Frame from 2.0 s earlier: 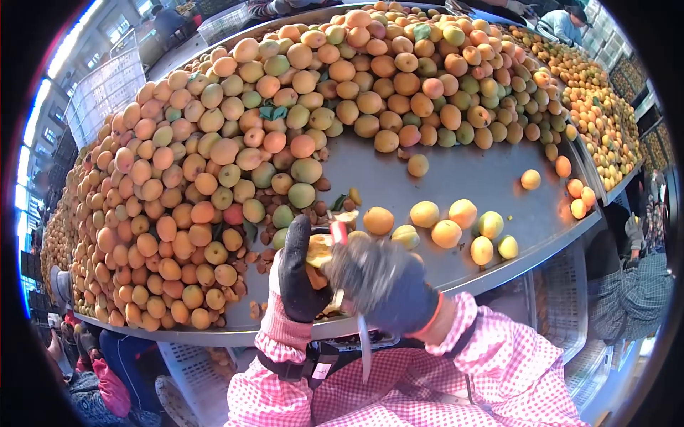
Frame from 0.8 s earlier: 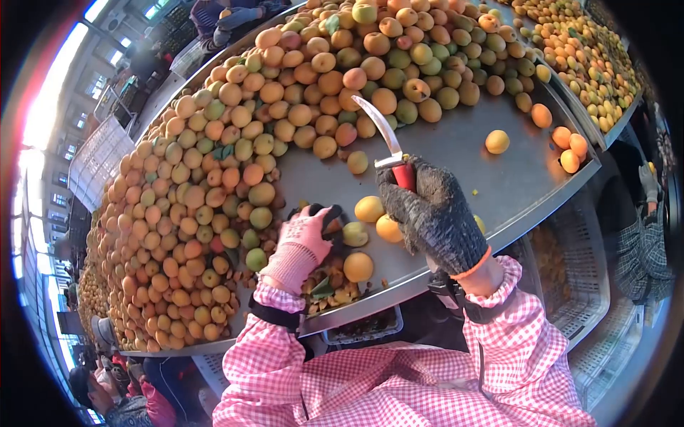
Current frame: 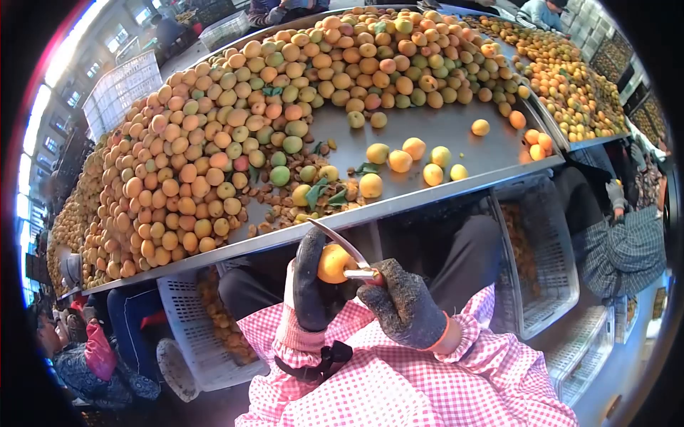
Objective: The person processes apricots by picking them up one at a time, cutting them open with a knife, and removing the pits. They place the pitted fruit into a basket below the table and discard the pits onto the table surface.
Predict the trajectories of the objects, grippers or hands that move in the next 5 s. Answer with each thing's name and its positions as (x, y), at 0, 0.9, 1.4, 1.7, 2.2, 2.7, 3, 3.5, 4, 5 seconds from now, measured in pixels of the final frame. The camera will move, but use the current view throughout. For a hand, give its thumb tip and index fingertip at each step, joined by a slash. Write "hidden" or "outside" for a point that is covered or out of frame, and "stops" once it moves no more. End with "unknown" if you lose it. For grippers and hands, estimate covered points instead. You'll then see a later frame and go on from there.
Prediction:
red-handled curved knife: (366, 273) (351, 297) (357, 291) (366, 292) (369, 275) (332, 248) (314, 204) (308, 152) (305, 125) (339, 122)
orange apricot: (335, 264) (326, 292) (321, 268) (340, 271) (337, 257) (291, 230) (276, 190) (290, 156) (288, 156) (272, 165)
left hand: (321, 254)/(343, 248) (293, 267)/(336, 270) (261, 249)/(322, 225) (312, 251)/(297, 215) (305, 269)/(314, 226) (303, 226)/(290, 203) (286, 188)/(278, 169) (290, 160)/(283, 152) (272, 156)/(280, 150) (251, 151)/(272, 146)
right hand: (357, 294)/(370, 280) (340, 308)/(359, 297) (354, 310)/(364, 299) (357, 305)/(379, 297) (358, 299)/(368, 281) (340, 270)/(347, 247) (330, 227)/(320, 210) (310, 172)/(305, 165) (290, 158)/(298, 131) (307, 139)/(313, 126)

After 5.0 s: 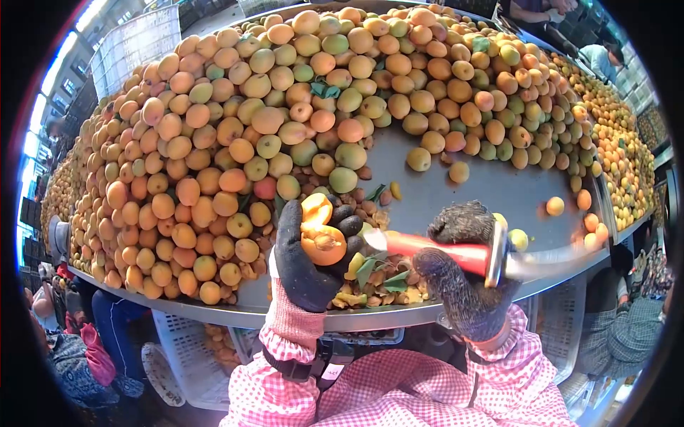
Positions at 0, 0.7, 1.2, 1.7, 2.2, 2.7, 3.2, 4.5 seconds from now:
red-handled curved knife: (486, 259) (420, 326) (431, 237) (451, 293) (461, 244) (546, 226) (525, 201) (571, 422)
orange apricot: (321, 233) (314, 235) (315, 228) (322, 229) (273, 229) hidden hidden hidden
yellow-green apricot: (355, 265) (355, 265) (355, 265) (355, 265) (355, 265) (355, 265) (358, 257) outside
left hand: (290, 206)/(324, 199) (313, 241)/(313, 207) (292, 211)/(315, 200) (298, 203)/(326, 201) (240, 215)/(264, 205) (226, 324)/(185, 299) (357, 283)/(352, 235) (391, 426)/(409, 404)
right hand: (419, 263)/(433, 239) (375, 313)/(367, 273) (380, 251)/(375, 233) (421, 259)/(398, 249) (417, 256)/(422, 236) (535, 224)/(514, 236) (505, 223)/(501, 220) outside/(565, 415)

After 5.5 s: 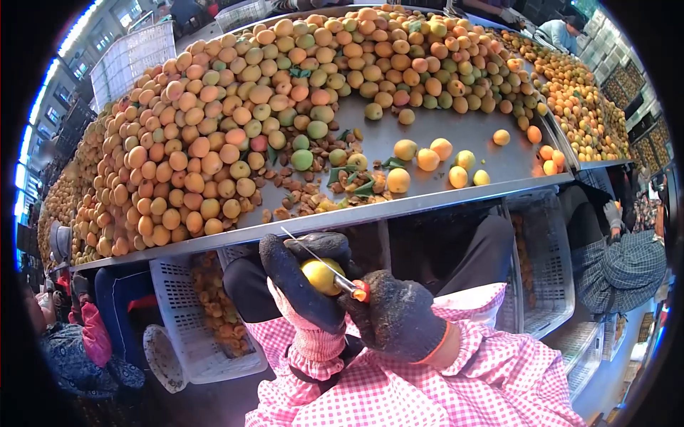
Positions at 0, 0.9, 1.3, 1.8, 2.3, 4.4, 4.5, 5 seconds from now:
red-handled curved knife: (357, 288) (415, 299) (420, 267) (399, 237) (362, 161) (350, 113) (348, 109) (407, 115)
yellow-green apricot: (322, 276) (395, 281) (397, 239) (367, 211) (328, 140) (343, 141) (335, 137) (309, 140)
left hand: (260, 254)/(327, 245) (337, 251)/(324, 191) (368, 243)/(375, 196) (334, 213)/(362, 183) (303, 133)/(324, 125) (346, 142)/(344, 131) (325, 128)/(336, 130) (311, 135)/(305, 121)
right hand: (348, 303)/(361, 291) (403, 323)/(417, 301) (411, 297)/(408, 272) (391, 267)/(389, 238) (362, 194)/(367, 178) (345, 127)/(348, 116) (348, 121)/(353, 114) (365, 123)/(369, 113)

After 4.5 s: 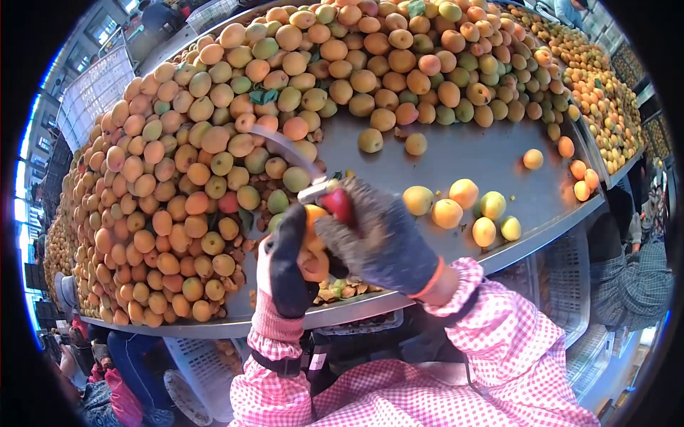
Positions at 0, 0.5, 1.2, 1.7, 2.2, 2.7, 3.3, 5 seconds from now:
red-handled curved knife: (327, 193) (431, 254) (373, 294) (369, 302) (352, 327) (386, 231) (380, 229) (353, 252)
yellow-green apricot: (313, 243) (278, 244) (271, 246) (250, 237) (265, 247) (282, 253) (276, 248) (277, 235)
left hand: (297, 224)/(316, 211) (279, 235)/(266, 208) (242, 225)/(274, 220) (215, 225)/(243, 204) (235, 223)/(262, 208) (261, 222)/(286, 211) (281, 233)/(263, 200) (246, 207)/(273, 197)
right hand: (328, 219)/(336, 201) (354, 259)/(361, 235) (357, 278)/(327, 264) (337, 302)/(326, 282) (317, 315)/(301, 277) (341, 244)/(332, 233) (333, 236)/(329, 236) (302, 267)/(306, 258)

